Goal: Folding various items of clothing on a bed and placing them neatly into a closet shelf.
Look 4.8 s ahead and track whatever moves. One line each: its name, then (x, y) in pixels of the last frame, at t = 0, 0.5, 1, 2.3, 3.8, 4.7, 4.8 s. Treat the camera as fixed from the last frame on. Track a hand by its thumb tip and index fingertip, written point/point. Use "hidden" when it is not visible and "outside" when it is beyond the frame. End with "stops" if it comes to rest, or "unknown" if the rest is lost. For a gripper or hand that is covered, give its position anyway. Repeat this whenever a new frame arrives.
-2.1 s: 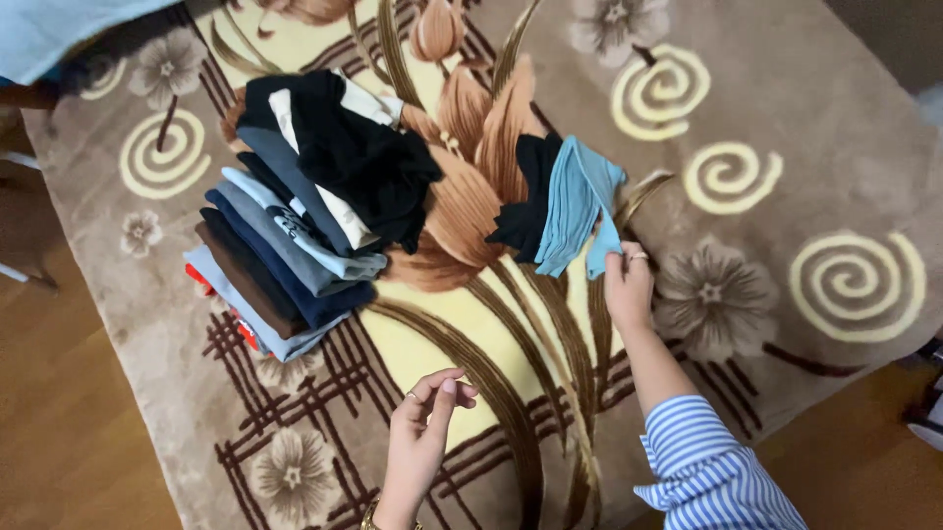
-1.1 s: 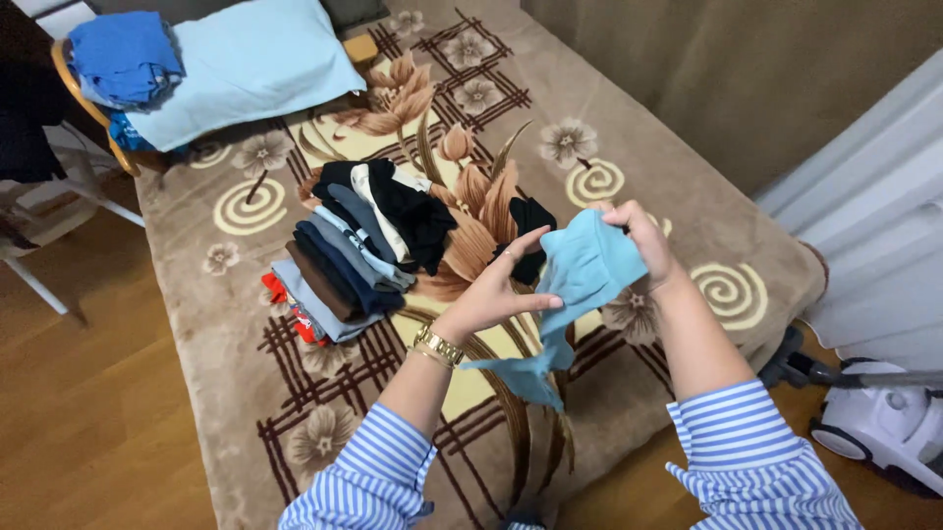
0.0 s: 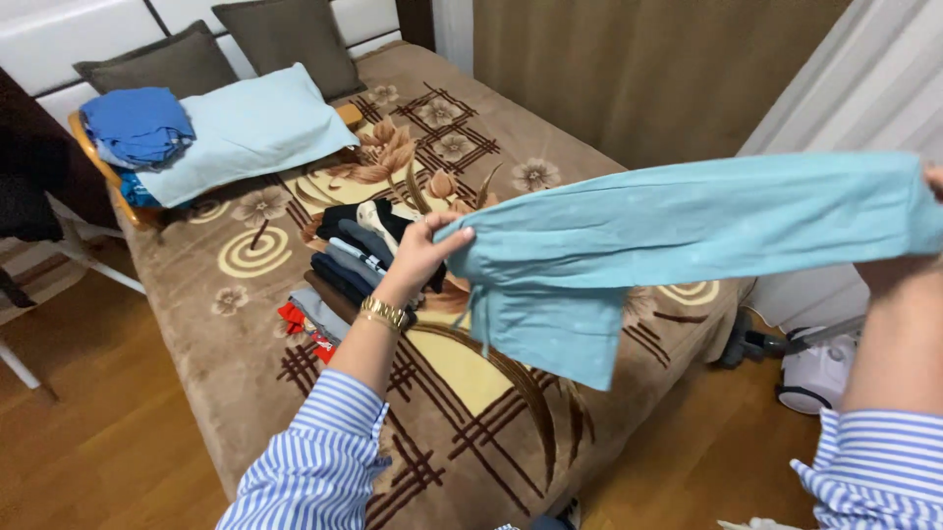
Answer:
light blue baby pants: (619, 243) (505, 303) (515, 335) (527, 255) (548, 247) (556, 246) (556, 244)
left hand: (474, 235)/(468, 219) (560, 236)/(540, 217) (509, 222)/(525, 203) (461, 198)/(453, 191) (481, 177)/(481, 165) (501, 163)/(486, 147) (529, 166)/(508, 155)
right hand: (878, 187)/(872, 191) (641, 246)/(647, 217) (511, 261)/(520, 250) (626, 215)/(635, 197) (676, 194)/(692, 157) (620, 153)/(650, 160) (615, 148)/(639, 157)

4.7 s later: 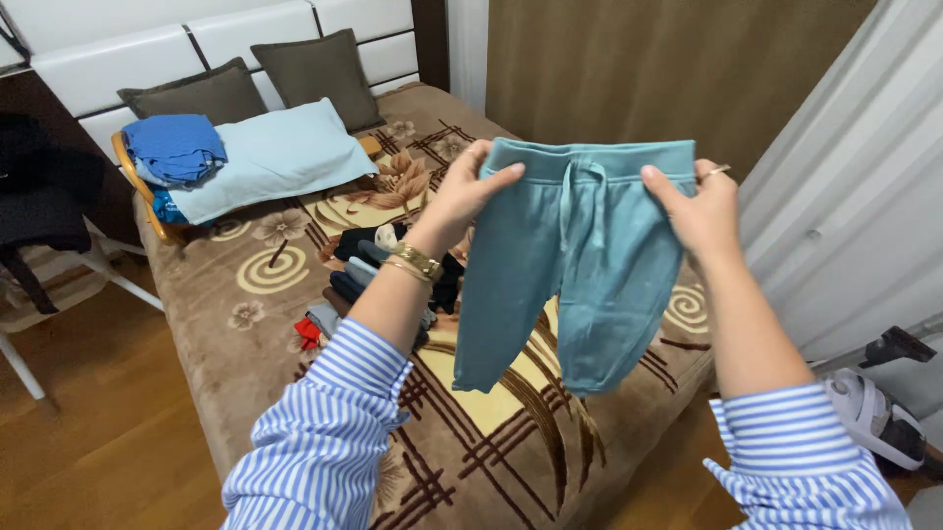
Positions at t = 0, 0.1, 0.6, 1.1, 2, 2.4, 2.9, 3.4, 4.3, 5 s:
light blue baby pants: (578, 250) (577, 249) (573, 252) (574, 277) (605, 284) (560, 272) (507, 372) (492, 413) (490, 427) (490, 423)
left hand: (534, 172)/(520, 160) (558, 175)/(539, 168) (592, 147)/(604, 153) (558, 148)/(562, 198) (601, 214)/(591, 217) (509, 217)/(514, 212) (398, 368)/(405, 367) (384, 442)/(387, 430) (466, 436)/(460, 414) (425, 433)/(419, 424)
right hand: (634, 171)/(660, 178) (630, 167)/(651, 176) (612, 161)/(623, 158) (601, 188)/(615, 174) (577, 320)/(628, 300) (653, 371)/(644, 353) (630, 386)/(616, 373) (597, 411)/(577, 394) (502, 437)/(499, 415) (559, 417)/(557, 405)

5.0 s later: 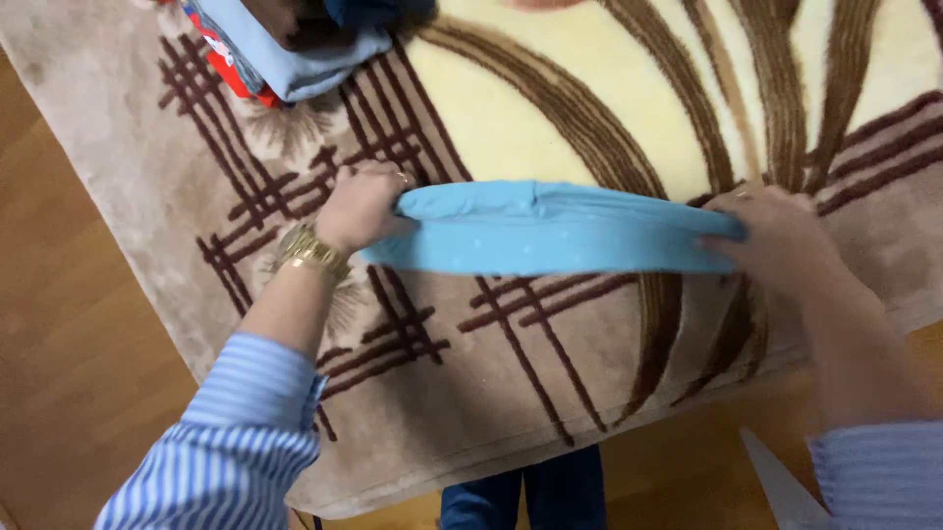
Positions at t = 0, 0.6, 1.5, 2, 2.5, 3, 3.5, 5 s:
light blue baby pants: (548, 231) (542, 215) (541, 218) (538, 228) (541, 227) (540, 230) (564, 235) (634, 228)
left hand: (414, 230)/(405, 209) (480, 260)/(498, 229) (432, 203)/(407, 162) (328, 189)/(360, 239) (365, 177)/(350, 193) (357, 235)/(365, 236) (457, 273)/(415, 256) (612, 227)/(614, 181)
right hand: (702, 247)/(707, 215) (583, 267)/(571, 241) (662, 242)/(696, 201) (760, 212)/(736, 267) (736, 202)/(732, 248) (491, 274)/(516, 229) (574, 303)/(596, 246) (647, 229)/(667, 180)

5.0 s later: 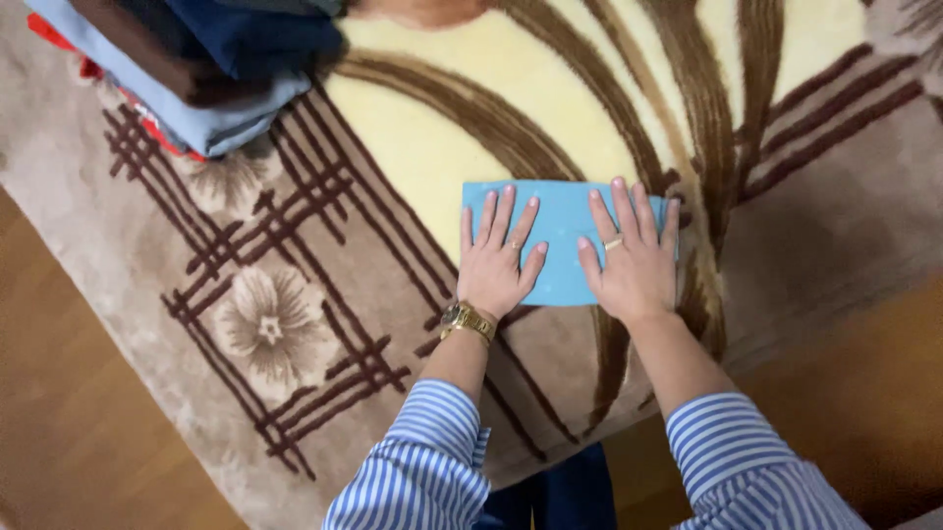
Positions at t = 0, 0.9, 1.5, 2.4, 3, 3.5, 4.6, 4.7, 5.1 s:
light blue baby pants: (567, 243) (561, 246) (568, 260) outside hidden hidden hidden hidden hidden
left hand: (546, 245)/(538, 199) (470, 261)/(436, 232) (467, 238)/(470, 235) (603, 393)/(614, 326) unknown
right hand: (582, 242)/(592, 191) (635, 266)/(690, 235) (641, 282)/(663, 271) unknown

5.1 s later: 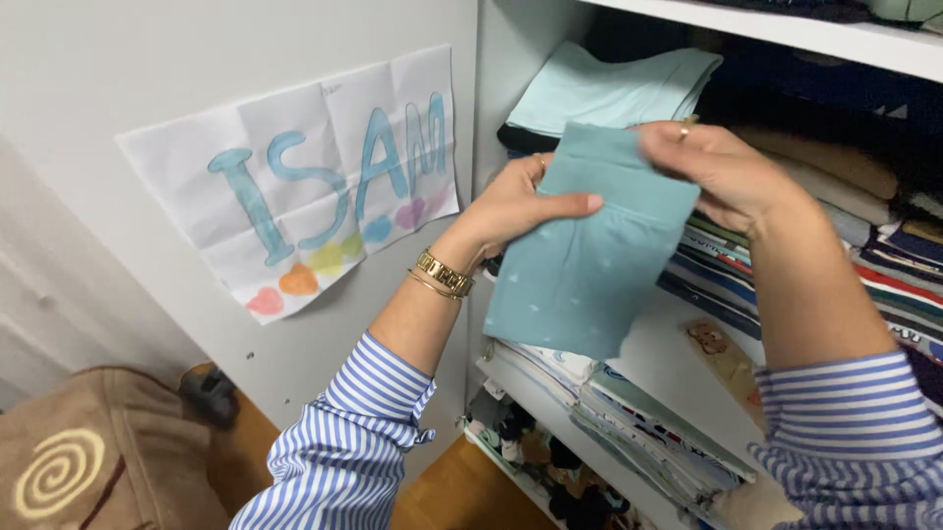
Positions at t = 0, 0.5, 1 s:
light blue baby pants: (586, 243) (600, 151) (617, 83)
left hand: (598, 204)/(598, 185) (564, 62)/(550, 79) (542, 41)/(535, 62)
right hand: (642, 141)/(620, 146) (723, 236)/(629, 187) (700, 70)/(733, 71)

